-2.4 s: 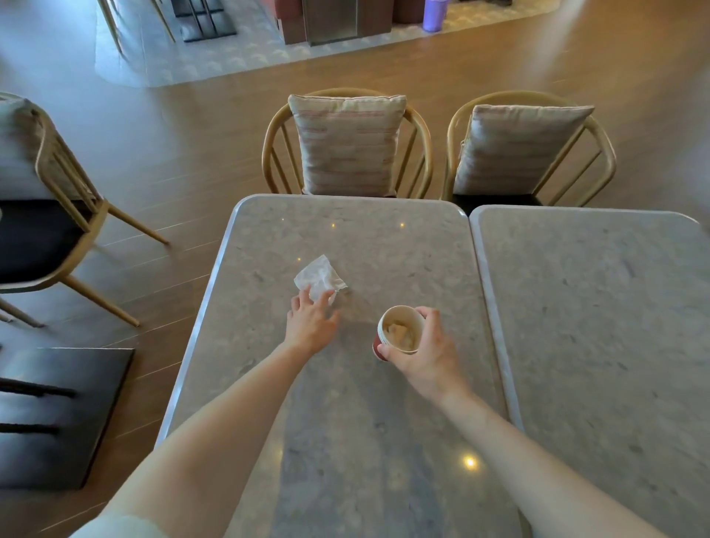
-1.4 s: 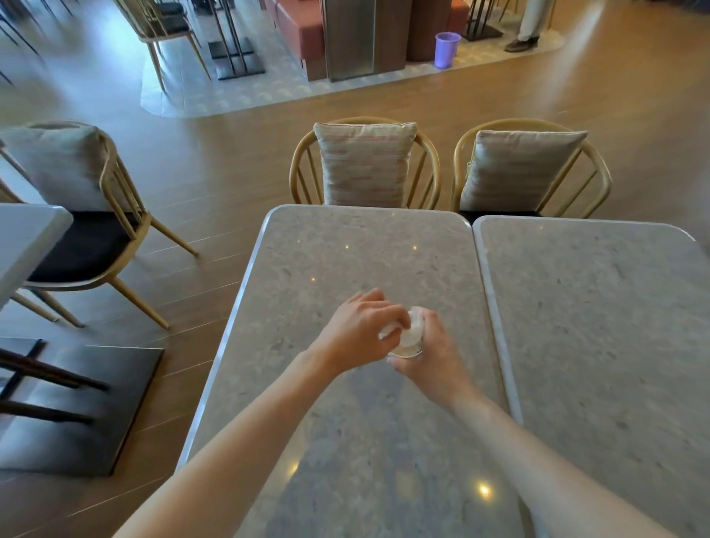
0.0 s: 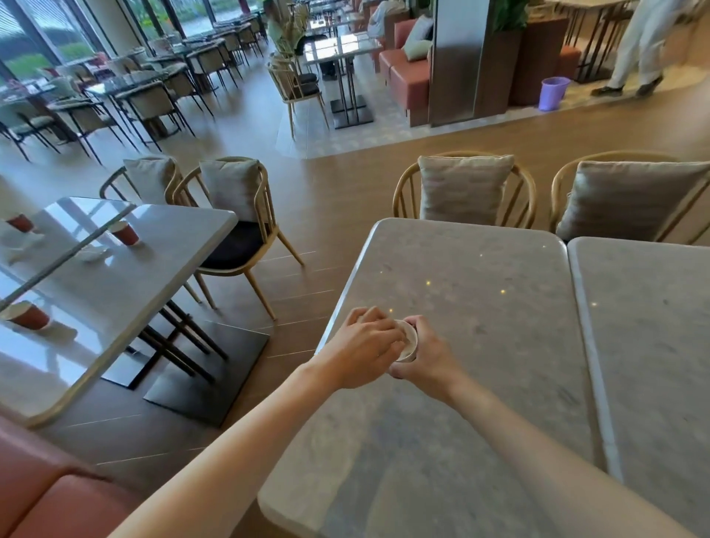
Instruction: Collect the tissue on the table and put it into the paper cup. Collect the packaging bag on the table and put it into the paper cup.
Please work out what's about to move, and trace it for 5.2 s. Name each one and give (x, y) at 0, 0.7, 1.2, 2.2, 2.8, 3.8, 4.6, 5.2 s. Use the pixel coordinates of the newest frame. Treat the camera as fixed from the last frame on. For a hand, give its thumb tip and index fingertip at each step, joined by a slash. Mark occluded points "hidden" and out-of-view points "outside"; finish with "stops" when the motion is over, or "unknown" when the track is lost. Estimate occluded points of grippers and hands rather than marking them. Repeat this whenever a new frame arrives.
red paper cup with tissues inside: (405, 342) (308, 300) (274, 302) (72, 301) outside (5, 266) outside outside
red paper cup: (27, 316) (27, 316) (27, 316) (27, 316) (27, 316) (27, 316) (34, 307) (13, 305)
left hand: (399, 339)/(402, 345) (281, 305)/(303, 290) (285, 332)/(274, 294) (94, 314)/(75, 290) outside (27, 301)/outside (36, 296)/(11, 301) (17, 288)/outside
right hand: (385, 369)/(399, 330) (287, 314)/(314, 285) (259, 322)/(280, 286) (52, 316)/(77, 288) outside outside/(7, 261) outside outside

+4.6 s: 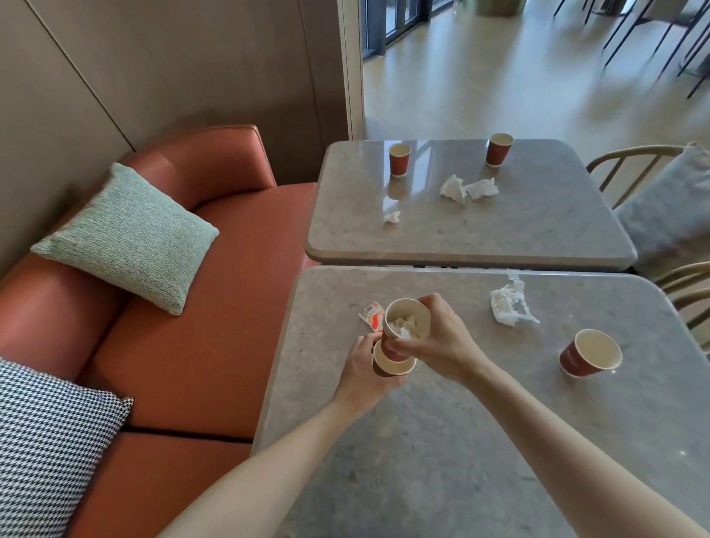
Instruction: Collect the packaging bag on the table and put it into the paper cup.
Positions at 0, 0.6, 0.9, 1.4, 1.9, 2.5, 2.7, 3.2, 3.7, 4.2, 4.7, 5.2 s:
red paper cup with tissues inside: (405, 325) (390, 335) (381, 338) (373, 344) (343, 340) (329, 323) (328, 324) (334, 322) (337, 332) (344, 361) (327, 404) (339, 421)
red paper cup: (392, 361) (380, 356) (368, 350) hidden hidden hidden hidden hidden hidden hidden hidden hidden
red and white packaging bag: (373, 317) (373, 317) (373, 317) (373, 317) (373, 317) (378, 321) (379, 324) (377, 327) (389, 308) (373, 385) (339, 393) hidden
left hand: (405, 379)/(385, 343) (401, 374)/(383, 337) (400, 370)/(379, 329) (399, 373)/(373, 328) (364, 363)/(336, 333) (344, 344)/(322, 318) (342, 343)/(322, 317) (349, 340)/(328, 317) (352, 352)/(331, 328) (363, 383)/(346, 345) (341, 434)/(327, 381) (362, 458)/(345, 405)
right hand: (386, 343)/(412, 308) (372, 359)/(393, 318) (362, 367)/(381, 320) (350, 370)/(381, 338) (363, 331)/(372, 336) (384, 335)/(395, 324) (385, 328)/(398, 319) (387, 326)/(395, 327) (389, 316)/(386, 321) (352, 364)/(360, 369) (325, 395)/(360, 344) (338, 425)/(339, 427)

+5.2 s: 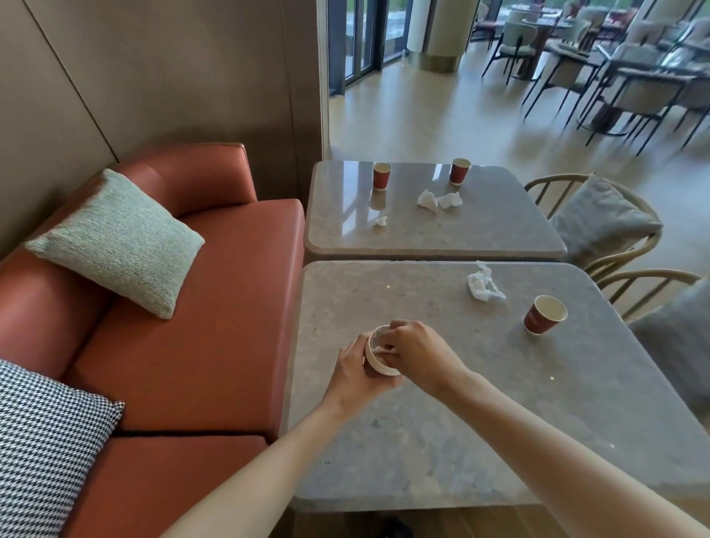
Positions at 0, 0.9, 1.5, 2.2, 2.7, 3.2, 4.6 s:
red paper cup with tissues inside: (380, 353) (506, 320) (556, 286) (570, 287) (555, 304) (547, 301) (493, 298)
red and white packaging bag: hidden hidden hidden (574, 287) (558, 303) (551, 301) (493, 295)
torn crumpled white tissue: (484, 284) (484, 284) (484, 284) (484, 284) (484, 284) (484, 284) (505, 267)
left hand: (402, 377)/(384, 342) (532, 336)/(511, 311) (566, 305)/(553, 289) (578, 307)/(562, 279) (559, 326)/(540, 296) (561, 323)/(545, 296) (510, 316)/(487, 289)
right hand: (385, 350)/(384, 354) (517, 304)/(515, 304) (554, 288)/(557, 305) (571, 295)/(568, 260) (557, 308)/(553, 284) (545, 300)/(544, 288) (519, 275)/(515, 274)

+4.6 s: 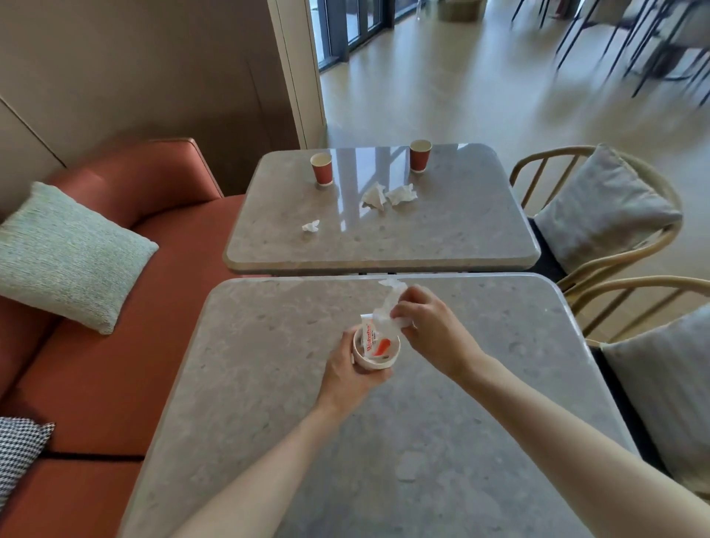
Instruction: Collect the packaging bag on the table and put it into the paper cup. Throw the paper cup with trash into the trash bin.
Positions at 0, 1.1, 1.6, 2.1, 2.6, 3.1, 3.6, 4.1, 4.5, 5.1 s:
red paper cup with tissues inside: (376, 347) (418, 501) outside outside outside outside outside outside outside outside
torn crumpled white tissue: (388, 308) (418, 472) outside outside hidden hidden hidden hidden hidden hidden
left hand: (394, 372)/(371, 334) outside/(440, 479) outside outside outside outside outside outside outside outside
right hand: (402, 322)/(394, 322) (426, 490)/(430, 460) outside outside outside outside outside outside outside outside

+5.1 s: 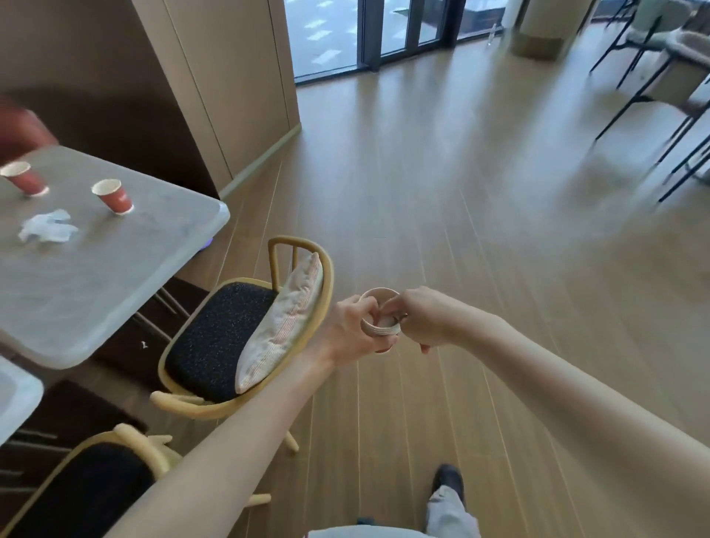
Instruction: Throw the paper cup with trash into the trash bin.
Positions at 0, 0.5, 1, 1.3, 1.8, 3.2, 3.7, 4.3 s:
red paper cup with tissues inside: (380, 314) (417, 223) (398, 177) (359, 150) (280, 112) (121, 97) (73, 127) (83, 167)
torn crumpled white tissue: hidden hidden (398, 176) (358, 151) (279, 111) (119, 97) (73, 128) (81, 167)
left hand: (393, 338)/(374, 323) (431, 240)/(412, 227) (413, 187)/(387, 169) (375, 161)/(347, 146) (297, 120)/(267, 107) (141, 94)/(111, 102) (93, 128)/(61, 122) (100, 163)/(65, 168)
right hand: (409, 320)/(380, 334) (450, 210)/(424, 225) (427, 162)/(401, 171) (380, 129)/(367, 137) (290, 100)/(280, 103) (136, 88)/(121, 94) (70, 102)/(72, 116) (36, 159)/(41, 167)

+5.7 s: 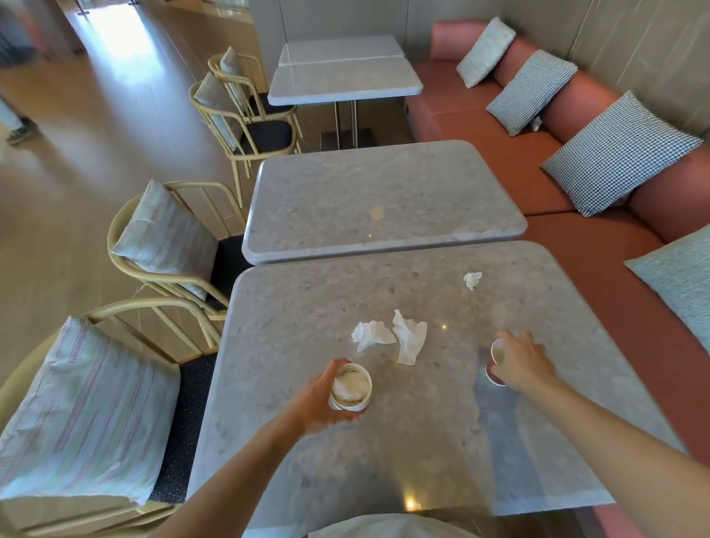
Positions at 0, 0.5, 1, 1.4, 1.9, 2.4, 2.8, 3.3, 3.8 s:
red paper cup with tissues inside: (349, 387) (358, 338) (391, 314) (391, 318) (380, 312) (374, 298) (360, 280) (352, 283) (351, 291)
torn crumpled white tissue: (349, 386) (354, 336) (389, 312) (389, 317) (376, 310) (371, 297) (359, 279) (351, 282) (350, 290)
red paper cup: (499, 363) (435, 350) (415, 339) (410, 336) (401, 328) hidden hidden hidden hidden
small white tissue scrap: (473, 280) (473, 280) (473, 280) (473, 280) (473, 280) (473, 280) (473, 280) (473, 280) (439, 307)
left hand: (366, 418)/(354, 365) (384, 371)/(348, 319) (410, 348)/(381, 291) (407, 350)/(384, 296) (395, 341)/(371, 297) (396, 324)/(364, 293) (384, 300)/(354, 273) (370, 302)/(344, 277) (369, 308)/(343, 282)
right hand: (498, 367)/(501, 345) (425, 359)/(433, 325) (395, 362)/(408, 301) (382, 357)/(398, 291) (372, 346)/(390, 278) (363, 324)/(383, 276) (401, 322)/(411, 286) (447, 304)/(459, 278) (440, 308)/(436, 306)

